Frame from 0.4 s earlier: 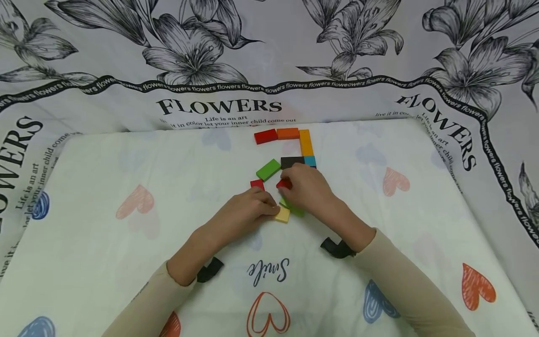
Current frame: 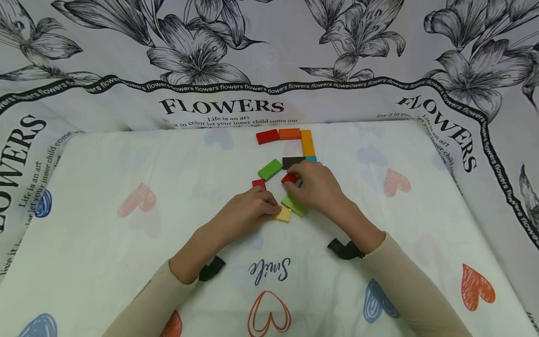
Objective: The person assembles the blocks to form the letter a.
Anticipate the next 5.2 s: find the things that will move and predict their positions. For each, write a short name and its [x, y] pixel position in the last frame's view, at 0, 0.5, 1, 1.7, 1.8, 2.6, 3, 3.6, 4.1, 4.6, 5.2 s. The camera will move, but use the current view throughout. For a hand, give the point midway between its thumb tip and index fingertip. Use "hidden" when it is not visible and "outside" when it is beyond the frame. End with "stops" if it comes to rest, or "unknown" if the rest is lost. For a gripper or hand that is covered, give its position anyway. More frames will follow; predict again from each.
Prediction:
small red block: [289, 179] [303, 185] [312, 194] [314, 196] [314, 196] [315, 198] [316, 197] hidden hidden hidden hidden
right hand: [280, 181] [295, 185] [303, 195] [305, 198] [306, 198] [307, 199] [308, 198] [288, 202] stops

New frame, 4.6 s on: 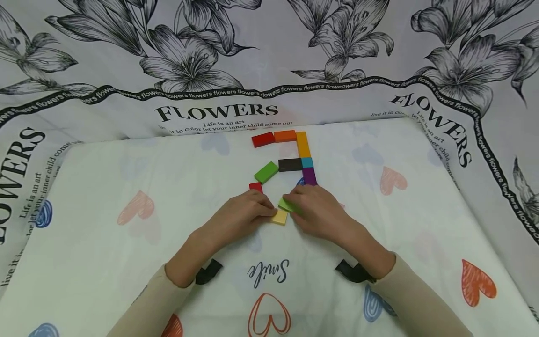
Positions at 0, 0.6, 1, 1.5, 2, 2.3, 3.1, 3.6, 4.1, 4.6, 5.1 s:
light green block: [289, 205] [291, 205] [293, 206] [295, 208] [295, 207] [294, 209] [296, 207] [296, 206] [296, 208] [298, 210] [299, 212]
right hand: [282, 208] [284, 207] [285, 212] [288, 211] [291, 211] [290, 211] [293, 210] stops

